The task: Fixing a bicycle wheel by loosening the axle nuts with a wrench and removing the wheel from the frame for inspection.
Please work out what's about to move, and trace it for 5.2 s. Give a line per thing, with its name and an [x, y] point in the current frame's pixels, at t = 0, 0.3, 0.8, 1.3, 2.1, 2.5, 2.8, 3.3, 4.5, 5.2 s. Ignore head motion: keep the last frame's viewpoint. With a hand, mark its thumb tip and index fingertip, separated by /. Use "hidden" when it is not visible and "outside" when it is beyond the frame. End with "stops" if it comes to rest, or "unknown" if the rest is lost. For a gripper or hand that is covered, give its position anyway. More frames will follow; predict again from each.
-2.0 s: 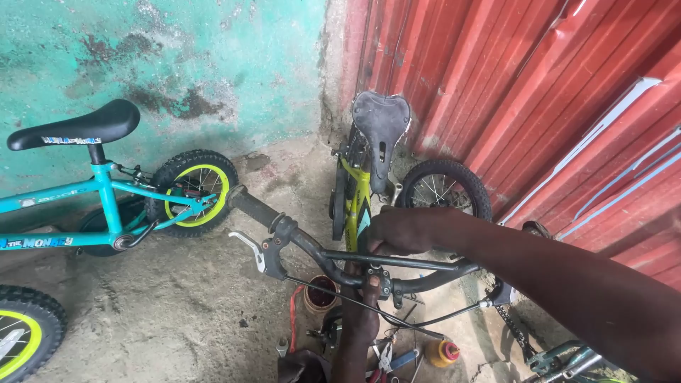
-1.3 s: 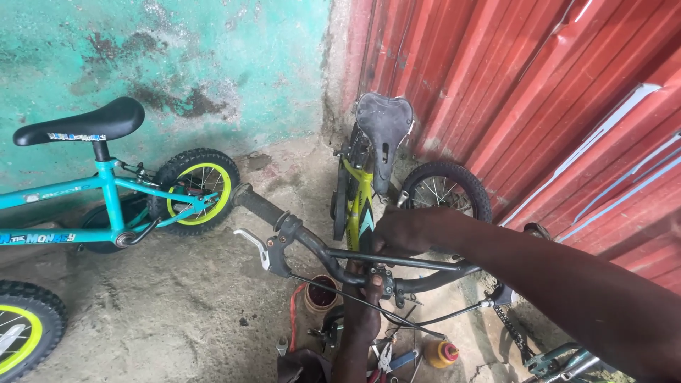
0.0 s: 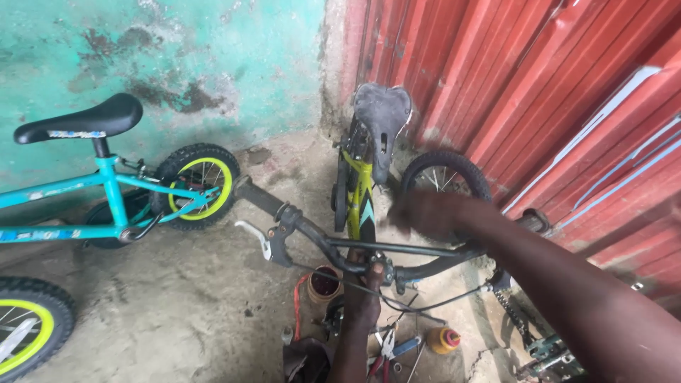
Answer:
silver socket wrench: hidden [494, 185] [509, 205] [508, 202] [506, 207] [506, 207] [506, 209] [503, 208] [407, 207] hidden
left hand: [377, 269]/[375, 248] [343, 300]/[339, 273] [339, 318]/[336, 294] [332, 317]/[336, 291] [341, 306]/[338, 281] [327, 279]/[330, 258] [335, 288]/[341, 274] [332, 312]/[318, 294] [388, 288]/[375, 252] [385, 290]/[371, 251]
right hand: [391, 217]/[413, 232] [464, 192]/[430, 157] [454, 200]/[475, 215] [450, 200]/[471, 215] [450, 210]/[465, 220] [450, 211]/[463, 220] [450, 211]/[462, 223] [446, 210]/[464, 227] [390, 235]/[385, 244] [387, 240]/[383, 244]

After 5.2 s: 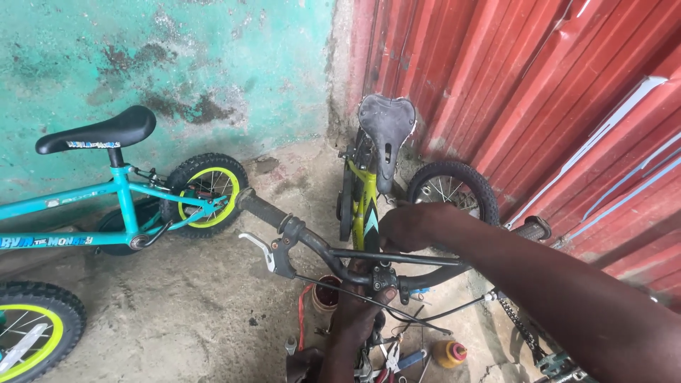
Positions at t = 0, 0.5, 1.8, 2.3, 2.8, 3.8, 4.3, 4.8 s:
left hand: [389, 295]/[374, 257] [390, 292]/[374, 253] [391, 294]/[379, 257] [389, 291]/[375, 257] [392, 293]/[377, 257] [388, 292]/[378, 256] [390, 293]/[379, 260] [390, 288]/[385, 265]
right hand: [390, 245]/[386, 250] [399, 242]/[403, 253] [395, 243]/[401, 248] [419, 262]/[407, 269] [392, 243]/[403, 245] [396, 249]/[390, 257] [401, 259]/[409, 273] [399, 256]/[403, 268]

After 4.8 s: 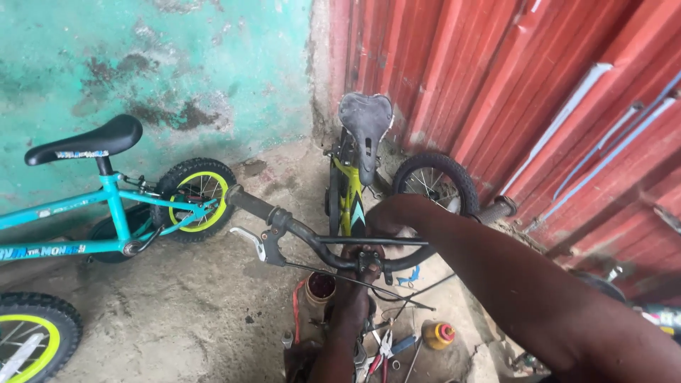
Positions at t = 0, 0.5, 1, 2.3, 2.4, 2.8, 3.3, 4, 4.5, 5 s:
right hand: [383, 240]/[386, 251] [374, 229]/[370, 239] [402, 237]/[401, 249] [376, 231]/[366, 236] [371, 225]/[368, 229] [384, 239]/[390, 247] [380, 241]/[386, 252] [397, 248]/[401, 254] [380, 235]/[380, 242] [395, 226]/[382, 232]

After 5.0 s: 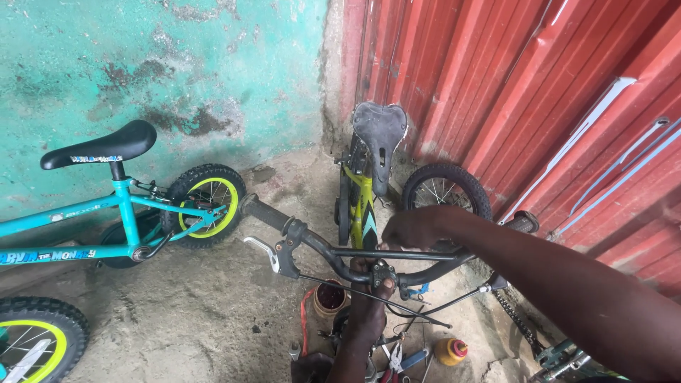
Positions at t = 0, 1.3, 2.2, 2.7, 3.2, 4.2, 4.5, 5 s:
right hand: [408, 240]/[394, 246] [388, 251]/[394, 263] [391, 252]/[388, 254] [394, 253]/[401, 264] [386, 247]/[390, 258] [391, 245]/[384, 252] [397, 253]/[400, 264] [397, 243]/[391, 247]

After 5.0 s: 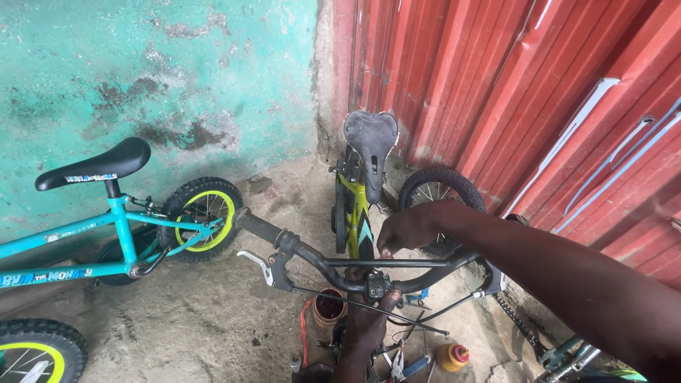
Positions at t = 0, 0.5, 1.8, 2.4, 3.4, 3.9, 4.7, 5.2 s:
silver socket wrench: hidden hidden hidden hidden hidden [525, 200] [376, 230] [380, 231]
left hand: [393, 292]/[372, 260] [394, 293]/[375, 263] [394, 292]/[374, 262] [395, 296]/[375, 267] [396, 291]/[379, 265] [395, 301]/[382, 277] [376, 292]/[367, 267] [370, 280]/[370, 267]
right hand: [393, 250]/[387, 255] [379, 246]/[373, 258] [386, 250]/[378, 253] [379, 258]/[379, 261] [412, 264]/[419, 269] [524, 192]/[517, 210] [366, 251]/[376, 255] [364, 256]/[370, 253]

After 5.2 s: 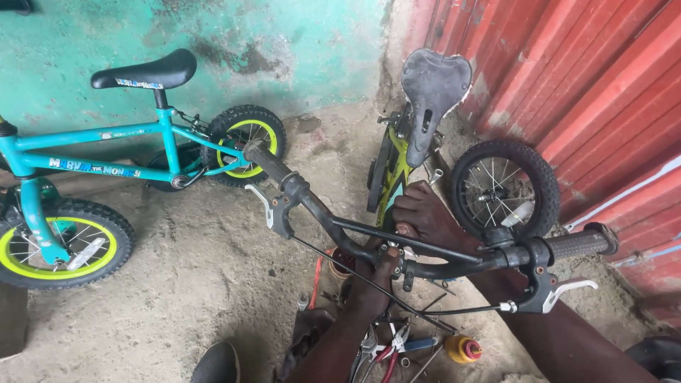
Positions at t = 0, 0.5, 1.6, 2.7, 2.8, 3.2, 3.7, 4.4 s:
silver socket wrench: [417, 202] [427, 207] [446, 224] hidden hidden hidden hidden [429, 202]
left hand: [392, 253]/[397, 239] [400, 248]/[392, 235] [386, 238]/[389, 238] [373, 236]/[373, 237] [375, 236]/[374, 237] [371, 229]/[367, 234] [371, 234]/[373, 243] [369, 235]/[372, 244]
right hand: [391, 226]/[399, 225] [410, 222]/[417, 216] [401, 246]/[407, 239] [446, 271]/[447, 273] [443, 262]/[445, 265] [449, 249]/[452, 262] [499, 260]/[496, 249] [415, 204]/[427, 221]

